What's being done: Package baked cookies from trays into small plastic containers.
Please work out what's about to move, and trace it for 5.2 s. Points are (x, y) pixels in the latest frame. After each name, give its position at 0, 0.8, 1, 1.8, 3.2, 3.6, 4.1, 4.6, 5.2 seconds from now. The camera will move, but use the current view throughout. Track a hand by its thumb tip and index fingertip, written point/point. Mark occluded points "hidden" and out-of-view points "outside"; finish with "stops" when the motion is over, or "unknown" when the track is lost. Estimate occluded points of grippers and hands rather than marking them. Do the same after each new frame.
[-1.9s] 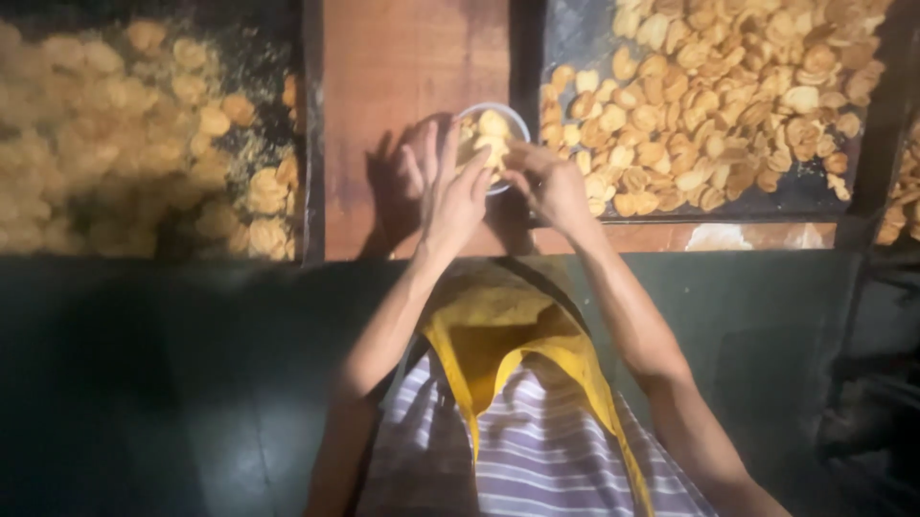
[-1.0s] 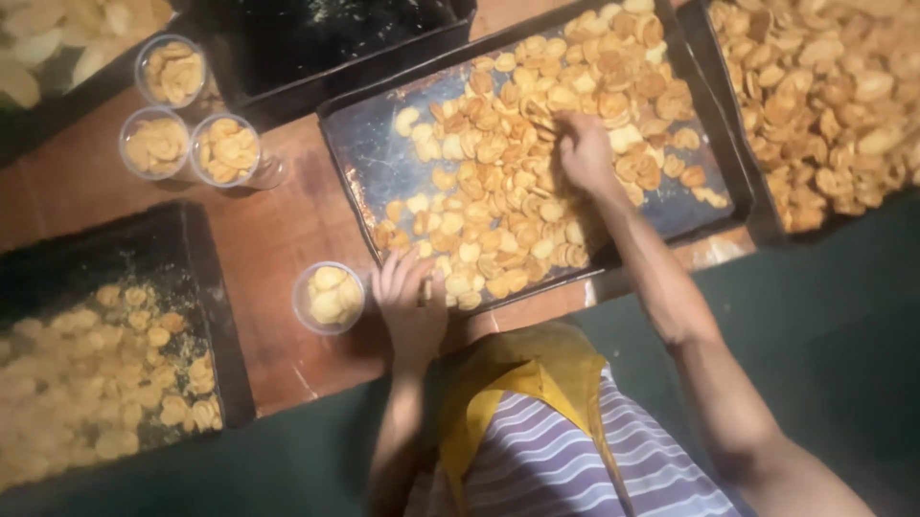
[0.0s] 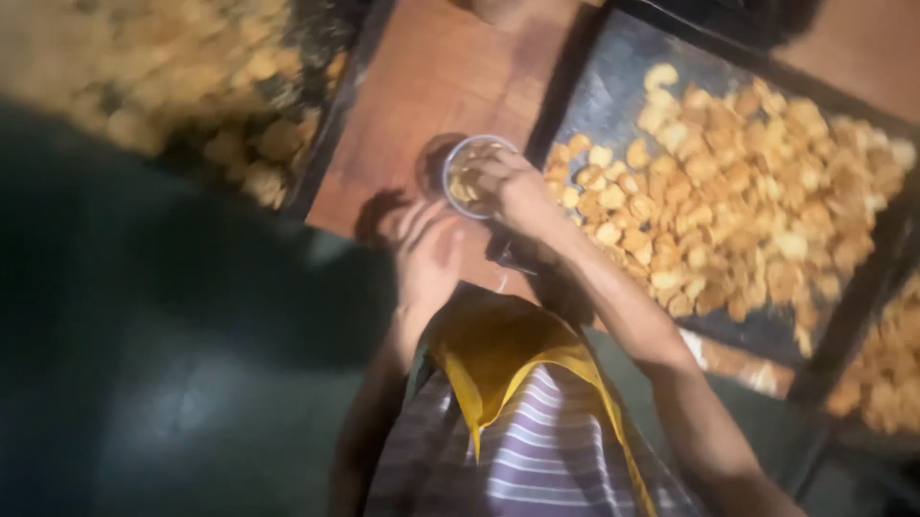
left hand: (461, 236)/(457, 223) (651, 207)/(663, 191) (698, 176)/(723, 148) (623, 241)/(615, 234) (466, 204)/(469, 177) (498, 228)/(465, 168) (483, 193)/(449, 138) (449, 219)/(418, 160) (488, 233)/(492, 138)
right hand: (477, 203)/(470, 182) (637, 255)/(664, 235) (684, 242)/(711, 223) (713, 177)/(722, 160) (684, 180)/(678, 164) (510, 193)/(519, 182) (636, 146)/(648, 150) (515, 178)/(490, 157) (558, 209)/(563, 196)

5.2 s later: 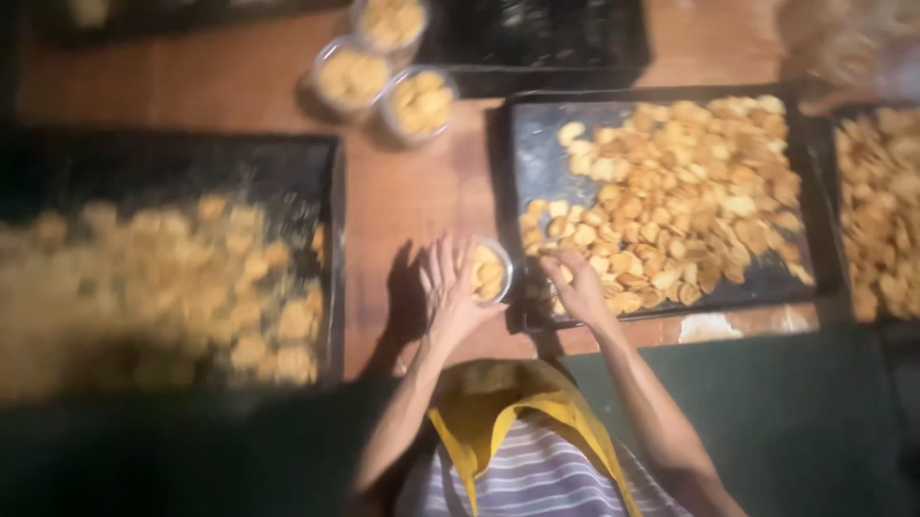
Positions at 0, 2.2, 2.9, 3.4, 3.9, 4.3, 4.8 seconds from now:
clear plastic cup: (486, 271) (385, 186) stops
clear plastic cup: hidden hidden (545, 282) (478, 278) stops
small stack of golden cookies: hidden hidden hidden hidden hidden (651, 221) (637, 252)
left hand: (502, 309)/(470, 235) (700, 220)/(696, 191) (549, 324)/(539, 309) (497, 290)/(490, 260) (685, 239)/(687, 201) (681, 226)/(678, 200) (650, 252)/(647, 239)

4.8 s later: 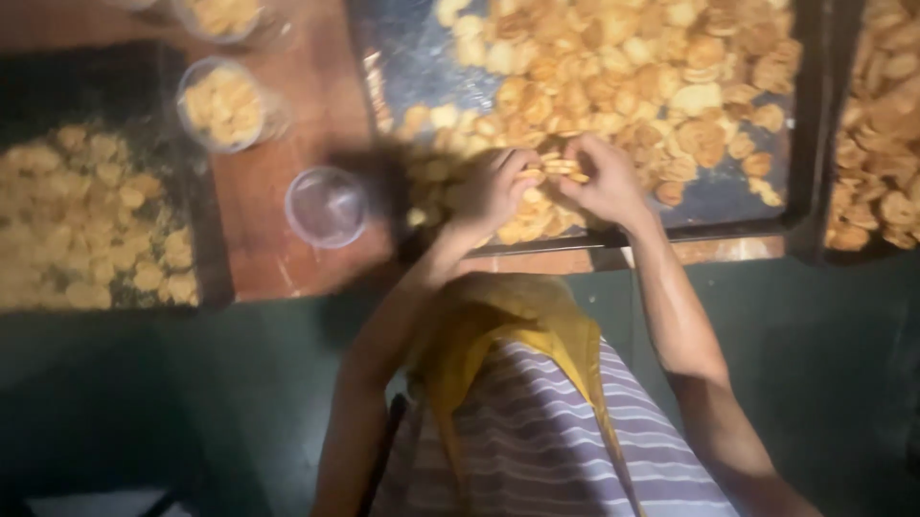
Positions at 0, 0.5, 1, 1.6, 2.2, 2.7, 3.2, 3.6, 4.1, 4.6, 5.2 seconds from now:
small stack of golden cookies: (553, 168) (421, 190) (361, 225) (354, 215) (354, 215) (354, 215) (354, 215) hidden hidden hidden hidden
a few golden cookies: hidden hidden hidden hidden (464, 215) (359, 259) (246, 265) (253, 251) (315, 229) hidden hidden
small stack of golden cookies: hidden hidden hidden hidden hidden (481, 211) (478, 218) (363, 220) (348, 216) stops
left hand: (536, 179)/(534, 163) (309, 258)/(293, 252) (313, 226)/(299, 224) (475, 230)/(478, 201) (466, 231)/(461, 215) (369, 265)/(356, 247) (256, 273)/(237, 257) (263, 260)/(245, 241) (329, 247)/(315, 219) (504, 210)/(513, 183) (499, 144)/(511, 117)
right hand: (553, 181)/(569, 160) (391, 208)/(396, 191) (349, 249)/(348, 227) (498, 200)/(480, 164) (477, 230)/(459, 201) (474, 223)/(464, 205) (459, 230)/(459, 204) (347, 238)/(342, 214) (454, 230)/(459, 211) (542, 224)/(586, 179) (571, 188)/(578, 173)

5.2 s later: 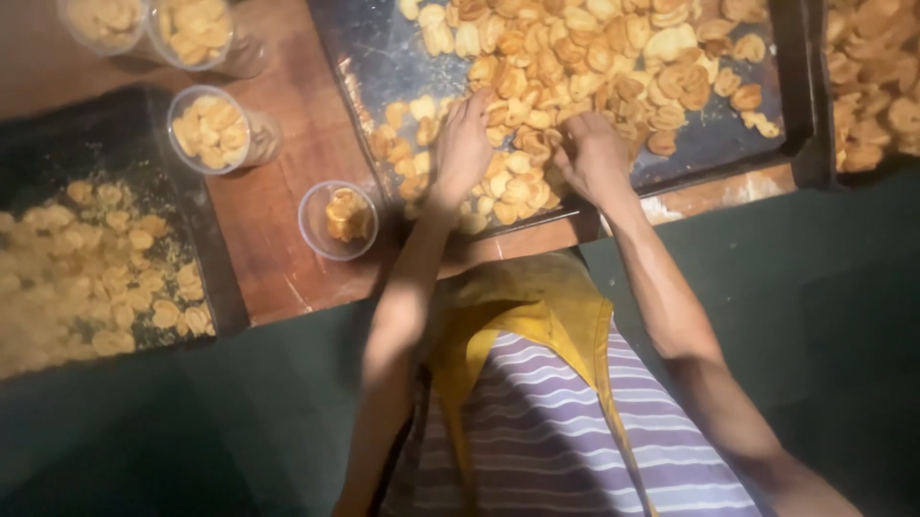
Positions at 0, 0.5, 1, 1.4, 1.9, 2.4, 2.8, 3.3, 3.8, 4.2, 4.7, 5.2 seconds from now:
a few golden cookies: hidden (495, 141) (484, 148) (329, 204) (268, 241) (330, 235) hidden hidden hidden hidden hidden hidden
small stack of golden cookies: hidden (525, 156) (510, 185) (498, 200) (332, 214) (338, 214) (338, 214) hidden hidden hidden hidden hidden
small stack of golden cookies: hidden hidden hidden hidden hidden hidden hidden (582, 38) (588, 126) (524, 151) (356, 223) (342, 221)
golden cookie: hidden hidden hidden hidden hidden hidden hidden hidden hidden (391, 182) (266, 252) (341, 241)
left hand: (481, 119)/(488, 90) (497, 152)/(485, 121) (482, 161)/(476, 153) (344, 208)/(332, 202) (266, 248)/(257, 243) (325, 237)/(314, 217) (475, 190)/(471, 166) (544, 68)/(554, 34) (556, 53)/(555, 30) (403, 172)/(396, 160) (266, 267)/(254, 254) (350, 259)/(342, 240)
right hand: (560, 149)/(564, 133) (538, 192)/(524, 134) (507, 218)/(498, 167) (484, 214)/(477, 197) (335, 240)/(324, 220) (466, 207)/(475, 184) (547, 128)/(585, 59) (587, 56)/(591, 16) (594, 127)/(597, 98) (512, 170)/(513, 139) (335, 245)/(321, 221) (446, 235)/(447, 213)

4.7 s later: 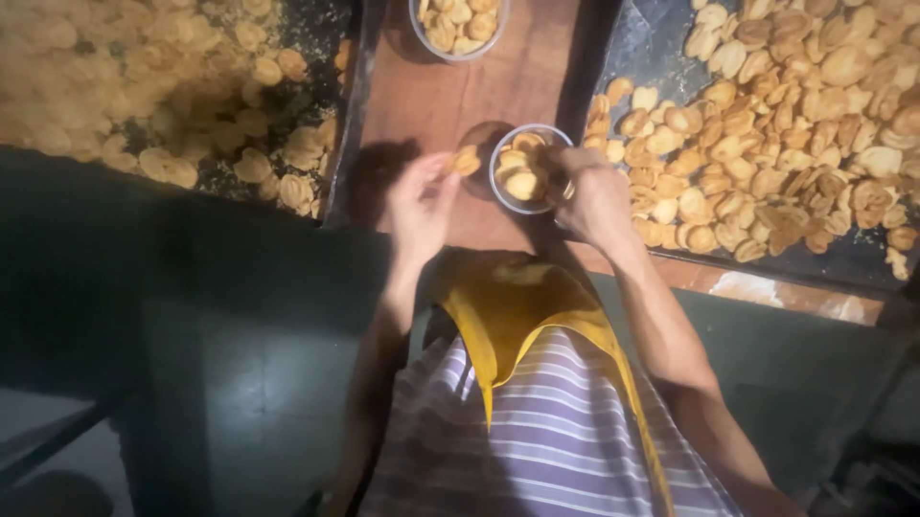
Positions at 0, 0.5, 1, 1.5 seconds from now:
golden cookie: (464, 161) (526, 184) hidden hidden
left hand: (456, 176)/(448, 157) (526, 206)/(526, 184) (543, 206)/(553, 173) (739, 188)/(742, 153)
right hand: (546, 190)/(550, 160) (642, 231)/(652, 210) (733, 227)/(739, 212) (908, 142)/outside

